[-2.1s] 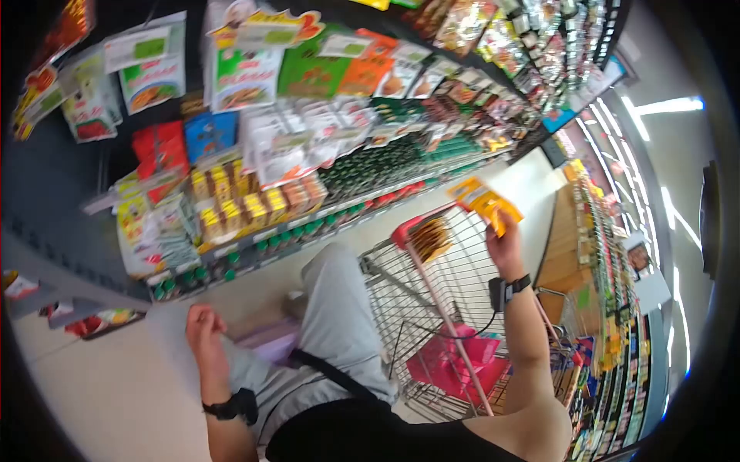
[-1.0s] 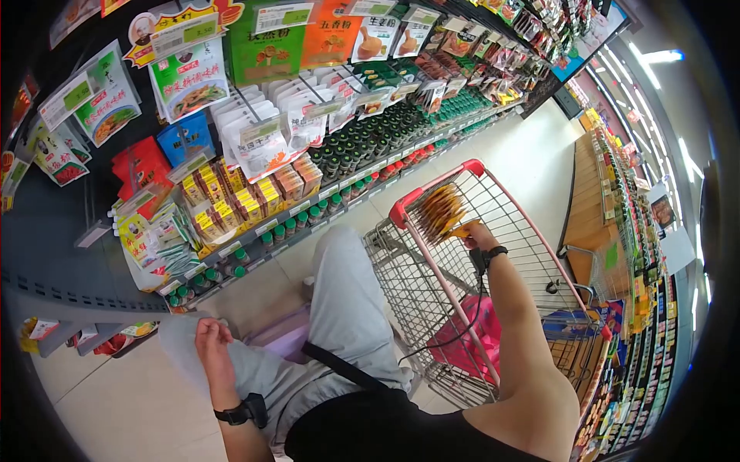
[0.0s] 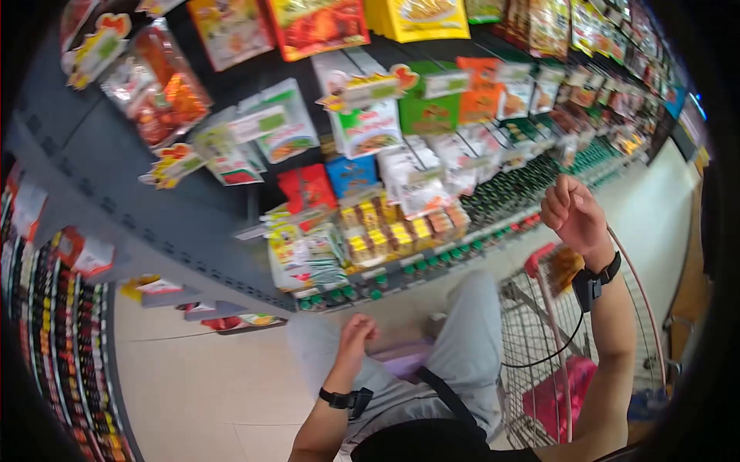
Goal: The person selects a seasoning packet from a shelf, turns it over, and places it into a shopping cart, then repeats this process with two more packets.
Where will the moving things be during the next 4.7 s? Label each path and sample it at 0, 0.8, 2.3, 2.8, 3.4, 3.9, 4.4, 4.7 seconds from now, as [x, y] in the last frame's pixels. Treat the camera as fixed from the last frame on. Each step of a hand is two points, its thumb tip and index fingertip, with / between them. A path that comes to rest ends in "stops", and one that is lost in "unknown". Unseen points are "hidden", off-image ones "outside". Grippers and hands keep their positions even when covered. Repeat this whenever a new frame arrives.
yellow and red seasoning packet: [318, 21] [318, 21] [318, 21] [316, 9] [318, 14] [372, 215] [384, 282] [389, 289]
left hand: [369, 322]/[371, 325] [188, 165]/[255, 98] [300, 56]/[279, 51] [328, 46]/[323, 39] [276, 43]/[296, 46] [339, 240]/[339, 236] [373, 323]/[371, 308] [367, 314]/[361, 299]
right hand: [576, 196]/[569, 206] [424, 273]/[427, 268] [429, 276]/[436, 270] [430, 279]/[439, 271] [430, 278]/[445, 271] [425, 244]/[422, 278] [418, 273]/[415, 277] [411, 274]/[411, 282]

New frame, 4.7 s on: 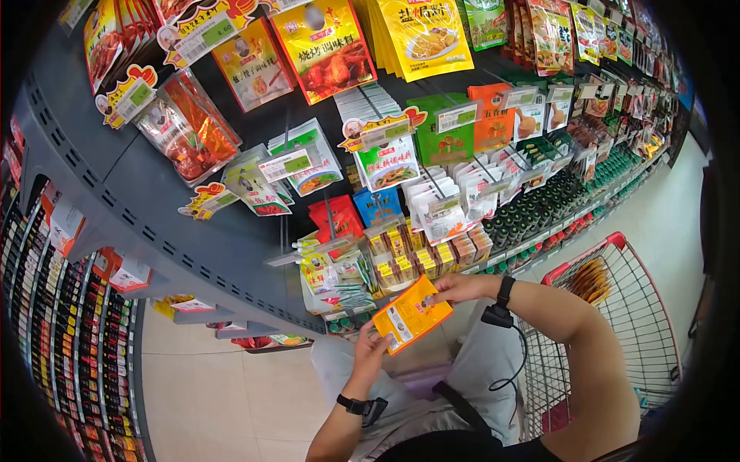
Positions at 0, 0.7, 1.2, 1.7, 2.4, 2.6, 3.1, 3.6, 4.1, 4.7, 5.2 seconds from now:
yellow and red seasoning packet: [412, 313] [421, 312] [419, 315] [423, 320] [418, 320] [428, 306] [530, 236] [590, 288] [579, 280] stops
left hand: [388, 336]/[384, 322] [395, 335]/[404, 333] [403, 337]/[390, 318] [401, 339]/[403, 342] [406, 342]/[404, 328] [402, 342]/[407, 334] [399, 340]/[404, 340] [409, 338]/[414, 339] [407, 341]/[410, 341] unknown
right hand: [431, 299]/[431, 306] [436, 302]/[445, 299] [430, 298]/[433, 300] [438, 302]/[439, 300] [442, 300]/[439, 298] [441, 286]/[441, 283] [557, 206]/[561, 203] [608, 270]/[613, 272] [568, 290]/[573, 291] [566, 285]/[569, 284] [565, 284]/[569, 283]

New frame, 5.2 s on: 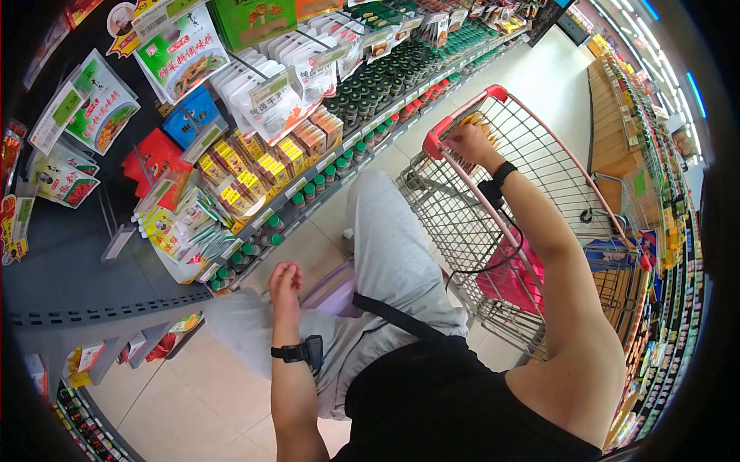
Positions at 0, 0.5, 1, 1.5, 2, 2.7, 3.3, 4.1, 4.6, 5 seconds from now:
yellow and red seasoning packet: [83, 8] [83, 8] [83, 8] [83, 8] [83, 8] [83, 8] hidden [290, 261] [279, 252] [278, 240]
right hand: [448, 143]/[451, 141] [448, 144]/[451, 142] [447, 143]/[447, 136] [465, 120]/[461, 122] outside unknown

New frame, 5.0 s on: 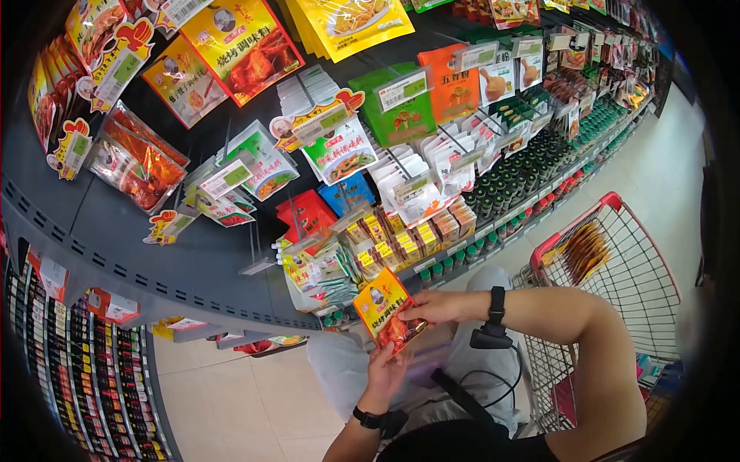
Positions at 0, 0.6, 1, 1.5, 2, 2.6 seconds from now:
yellow and red seasoning packet: [390, 312] [396, 323] [386, 323] [374, 327] [389, 311] [384, 315]
left hand: [389, 342]/[394, 356] [397, 343]/[399, 328] [391, 341]/[391, 325] [390, 340]/[391, 330] [403, 343]/[398, 342] [386, 342]/[392, 337]
right hand: [401, 318]/[405, 326] [405, 326]/[409, 333] [402, 329]/[404, 333] [405, 331]/[407, 310] [402, 333]/[396, 328] [398, 327]/[391, 326]

